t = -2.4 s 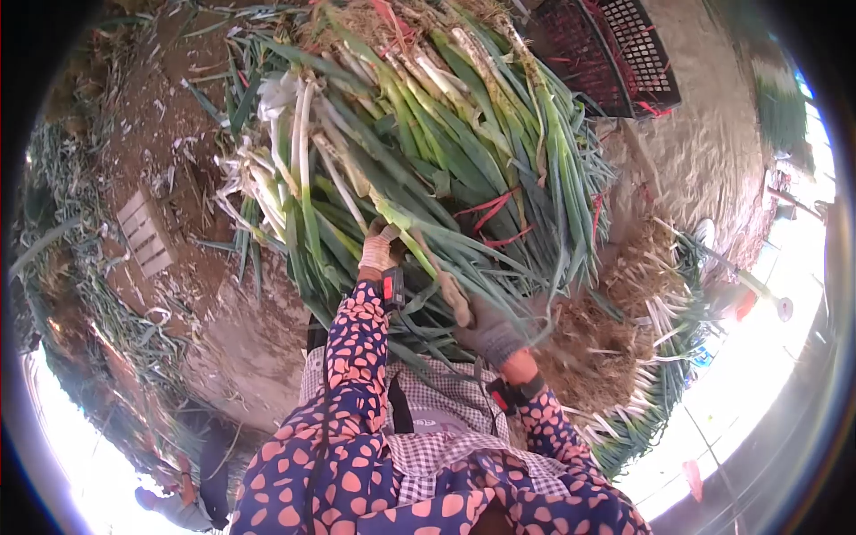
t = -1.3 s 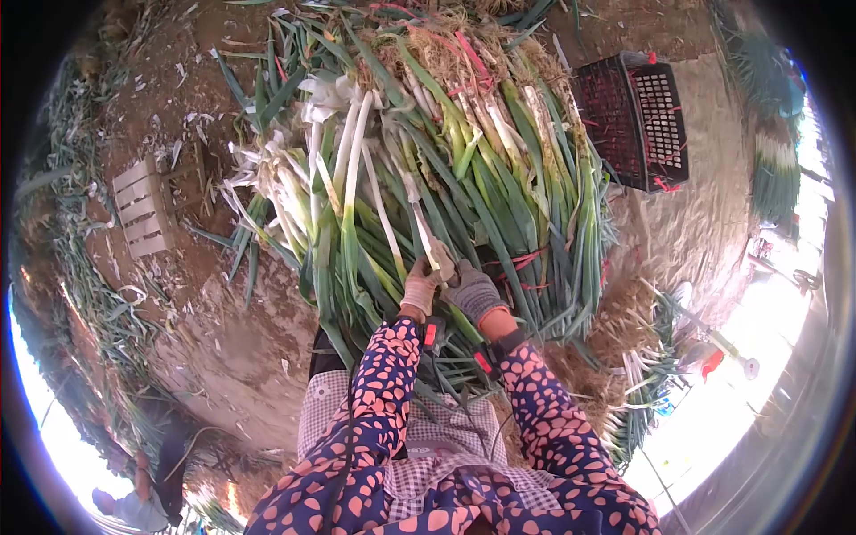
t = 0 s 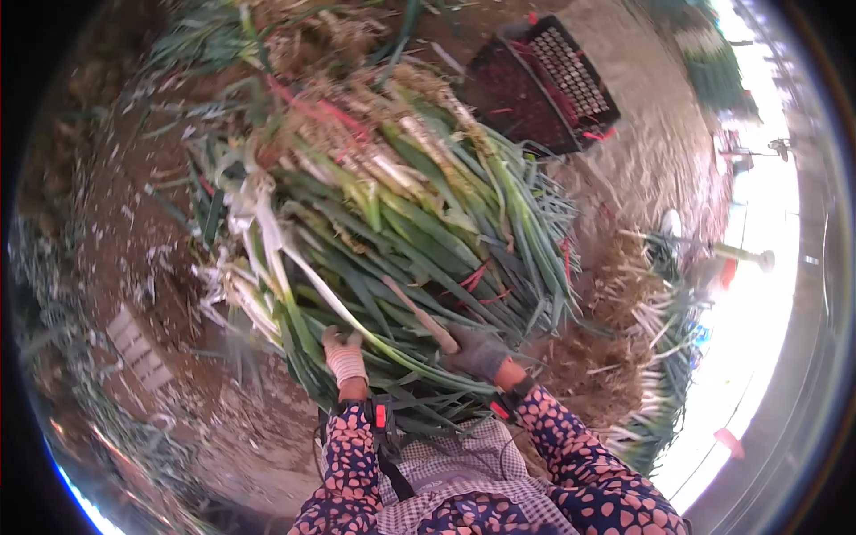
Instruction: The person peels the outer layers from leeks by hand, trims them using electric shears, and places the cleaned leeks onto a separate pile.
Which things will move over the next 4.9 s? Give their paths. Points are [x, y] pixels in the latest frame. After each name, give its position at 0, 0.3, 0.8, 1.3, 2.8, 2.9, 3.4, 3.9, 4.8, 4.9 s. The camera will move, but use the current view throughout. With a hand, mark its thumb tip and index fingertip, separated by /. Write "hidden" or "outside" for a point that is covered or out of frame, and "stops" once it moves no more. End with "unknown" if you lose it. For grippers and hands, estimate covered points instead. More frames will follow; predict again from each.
narrow-tipped handheld trimming tool: [431, 325] [553, 322] [580, 259] [502, 261] [462, 336] [443, 327] [421, 314] [491, 336] [476, 397] [470, 379]
slender leek: [358, 328] [429, 294] [429, 294] [429, 294] [429, 294] [429, 294] [429, 294] hidden hidden hidden
thick leek: hidden [516, 180] [488, 218] [440, 232] [380, 279] [379, 274] [367, 279] [358, 258] [406, 327] [402, 325]
left hand: [358, 330]/[338, 325] [483, 237]/[481, 213] [505, 216]/[492, 206] [434, 264]/[456, 229] [401, 289]/[397, 278] [400, 293]/[396, 283] [361, 304]/[349, 290] [377, 261]/[358, 266] [421, 334]/[420, 325] [418, 328]/[415, 323]
right hand: [441, 361]/[446, 329] [528, 352]/[539, 333] [555, 281]/[572, 264] [493, 288]/[509, 278] [471, 374]/[481, 351] [457, 361]/[469, 339] [437, 347]/[448, 324] [487, 376]/[497, 356] [484, 435]/[496, 408] [482, 414]/[491, 390]

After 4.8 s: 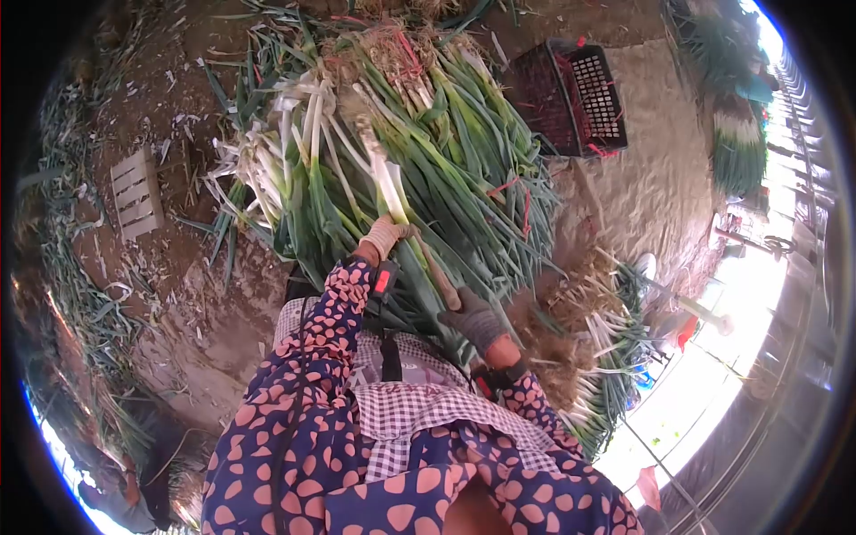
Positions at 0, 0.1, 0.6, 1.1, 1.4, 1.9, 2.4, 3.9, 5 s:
narrow-tipped handheld trimming tool: [441, 281] [438, 271] [411, 242] [406, 207] [399, 196] [443, 231] [468, 254] [418, 235] [435, 247]
thick leek: [399, 217] [395, 217] [398, 234] [400, 235] [399, 233] [387, 220] [400, 201] [404, 237] [339, 225]
thin leek: hidden hidden hidden hidden hidden hidden hidden [388, 190] [389, 148]
left hand: [408, 228]/[409, 223] [406, 224]/[405, 222] [411, 248]/[402, 241] [409, 239]/[402, 233] [407, 245]/[404, 241] [377, 222]/[395, 217] [416, 214]/[412, 196] [415, 250]/[412, 222] [408, 152]/[387, 144]
right hand: [439, 317]/[454, 300] [440, 306]/[453, 290] [417, 268]/[429, 253] [409, 239]/[426, 226] [405, 220]/[420, 211] [438, 265]/[448, 250] [461, 288]/[470, 268] [425, 258]/[435, 240] [428, 272]/[439, 255]

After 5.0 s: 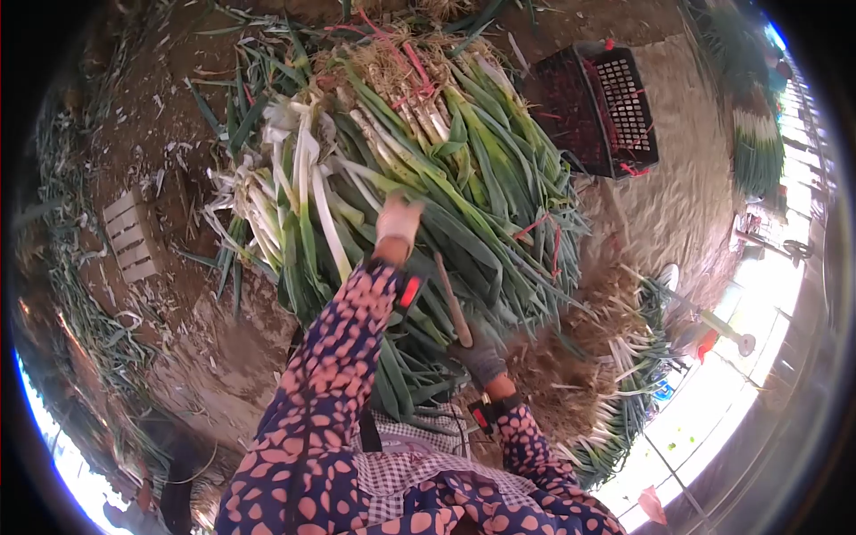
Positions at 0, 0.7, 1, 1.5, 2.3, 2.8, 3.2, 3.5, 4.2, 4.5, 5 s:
narrow-tipped handheld trimming tool: [456, 314] [476, 336] [438, 316] [419, 315] [383, 233] [398, 286] [396, 319] [375, 244] [472, 349] [493, 353] [471, 337]
thin leek: [399, 194] [400, 284] [391, 282] [385, 279] [371, 275] [371, 287] [364, 282] [362, 284] [355, 276] stops
leek with yellowish sheath: hidden [410, 226] [410, 226] [410, 226] [410, 226] [410, 226] [410, 226] [410, 226] [406, 232] [429, 234] [387, 243]
left hand: [421, 202]/[396, 189] [406, 277]/[407, 253] [395, 281]/[393, 274] [390, 283]/[389, 278] [371, 280]/[381, 283] [378, 297]/[377, 282] [376, 301]/[377, 290] [373, 302]/[374, 297] [432, 235]/[412, 236] [448, 251]/[441, 242] [403, 259]/[410, 251]
right hand: [449, 346]/[461, 322] [470, 371]/[481, 350] [443, 347]/[454, 327] [431, 339]/[442, 319] [388, 261]/[401, 249] [404, 318]/[418, 299] [404, 350]/[416, 332] [374, 276]/[394, 260] [457, 373]/[474, 356] [472, 379]/[491, 363] [466, 367]/[480, 349]

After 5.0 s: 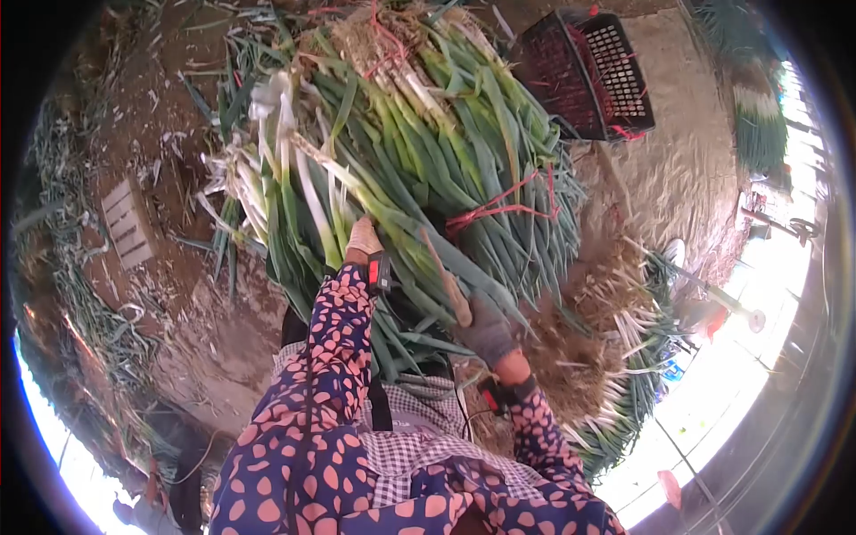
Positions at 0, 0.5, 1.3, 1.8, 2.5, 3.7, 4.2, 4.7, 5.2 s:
narrow-tipped handheld trimming tool: [455, 294] [436, 266] [381, 207] [370, 219] [364, 211] [459, 320] [555, 212] [501, 199] [512, 194]
leek with yellowish sheath: [372, 207] [389, 205] [388, 228] [379, 241] [368, 265] hidden hidden hidden hidden
leafy leek with long roots: hidden hidden hidden hidden hidden [501, 79] [501, 79] [500, 96] [487, 112]
left hand: [383, 217]/[391, 209] [398, 217]/[391, 206] [381, 231]/[376, 222] [377, 246]/[376, 235] [363, 270]/[363, 259] [511, 115]/[530, 99] [503, 130]/[499, 122] [519, 114]/[518, 104] [498, 130]/[506, 112]
right hand: [451, 327]/[466, 307] [442, 295]/[456, 274] [388, 230]/[404, 220] [382, 241]/[399, 228] [364, 235]/[380, 225] [446, 341]/[462, 329] [533, 217]/[551, 219] [487, 202]/[498, 205] [505, 202]/[517, 205]

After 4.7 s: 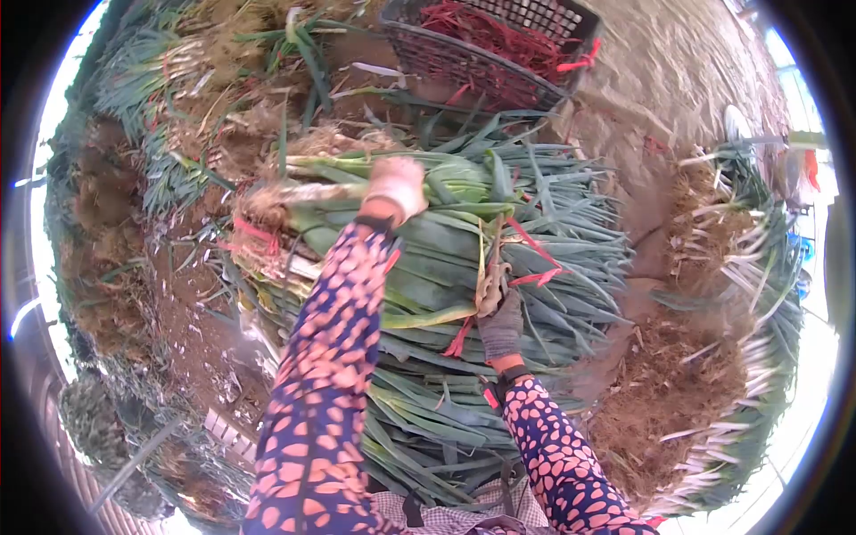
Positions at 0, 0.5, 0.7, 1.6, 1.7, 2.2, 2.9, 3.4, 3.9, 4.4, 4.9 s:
narrow-tipped handheld trimming tool: [492, 281] [489, 281] [485, 284] [438, 448] [426, 429] [437, 438] [409, 477] [399, 454] [373, 429] [371, 401] [371, 412]
leafy leek with long roots: [388, 190] [333, 287] [248, 371] [353, 362] [357, 363] [360, 369] [359, 408] [357, 421] [355, 424] [354, 425] [363, 427]
left hand: [418, 194]/[410, 180] [352, 304]/[346, 272] [260, 395]/[243, 359] [363, 396]/[343, 383] [369, 394]/[350, 379] [378, 403]/[350, 384] [381, 447]/[345, 413] [390, 461]/[354, 425] [390, 465]/[356, 427] [387, 468]/[353, 429] [385, 467]/[360, 431]
right hand: [475, 300]/[496, 286] [484, 299]/[503, 288] [474, 303]/[501, 286] [441, 482]/[459, 453] [428, 465]/[448, 438] [431, 475]/[452, 449] [411, 511]/[433, 487] [405, 490]/[427, 466] [382, 458]/[401, 434] [380, 434]/[402, 407] [372, 436]/[394, 416]

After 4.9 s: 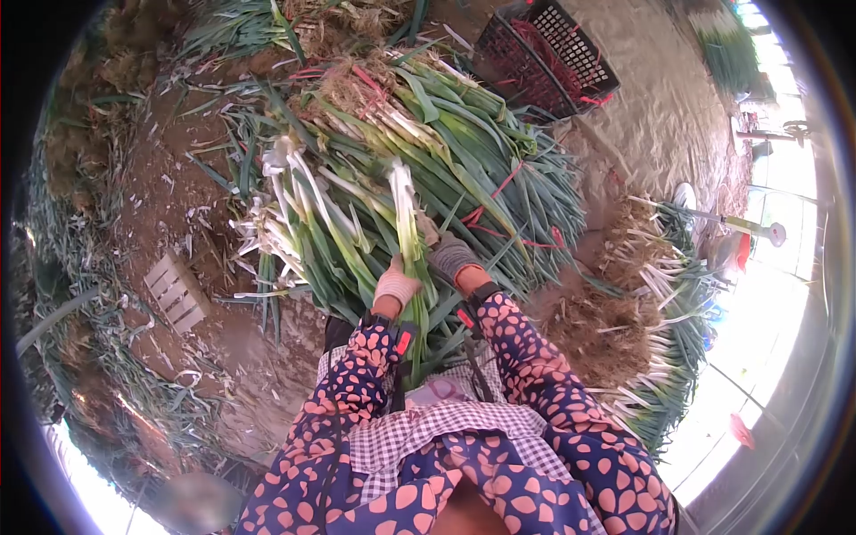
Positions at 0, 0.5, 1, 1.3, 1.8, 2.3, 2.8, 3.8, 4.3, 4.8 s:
narrow-tipped handheld trimming tool: [427, 227] [429, 261] [457, 341] [532, 380] hidden hidden hidden hidden hidden hidden
leafy leek with long roots: [409, 243] [409, 239] [385, 238] [375, 247] [493, 284] [558, 342] [538, 382] [587, 359] [620, 431] [620, 439]
leek outer layer: hidden hidden hidden hidden hidden hidden hidden [559, 435] [286, 335] hidden
left hand: [418, 282]/[397, 252] [416, 267]/[418, 251] [378, 251]/[388, 246] [370, 250]/[382, 238] [509, 315]/[520, 291] [552, 378]/[567, 358] [554, 401]/[558, 391] [548, 450]/[540, 447] [425, 317]/[417, 286] [580, 465]/[585, 455]
right hand: [424, 246]/[438, 239] [433, 280]/[443, 266] [459, 362]/[466, 343] [528, 394]/[536, 389] [393, 480]/[394, 479] [486, 476]/[489, 473] [529, 421]/[560, 409] [587, 361]/[583, 365] [612, 438]/[613, 432] [611, 429]/[609, 428]

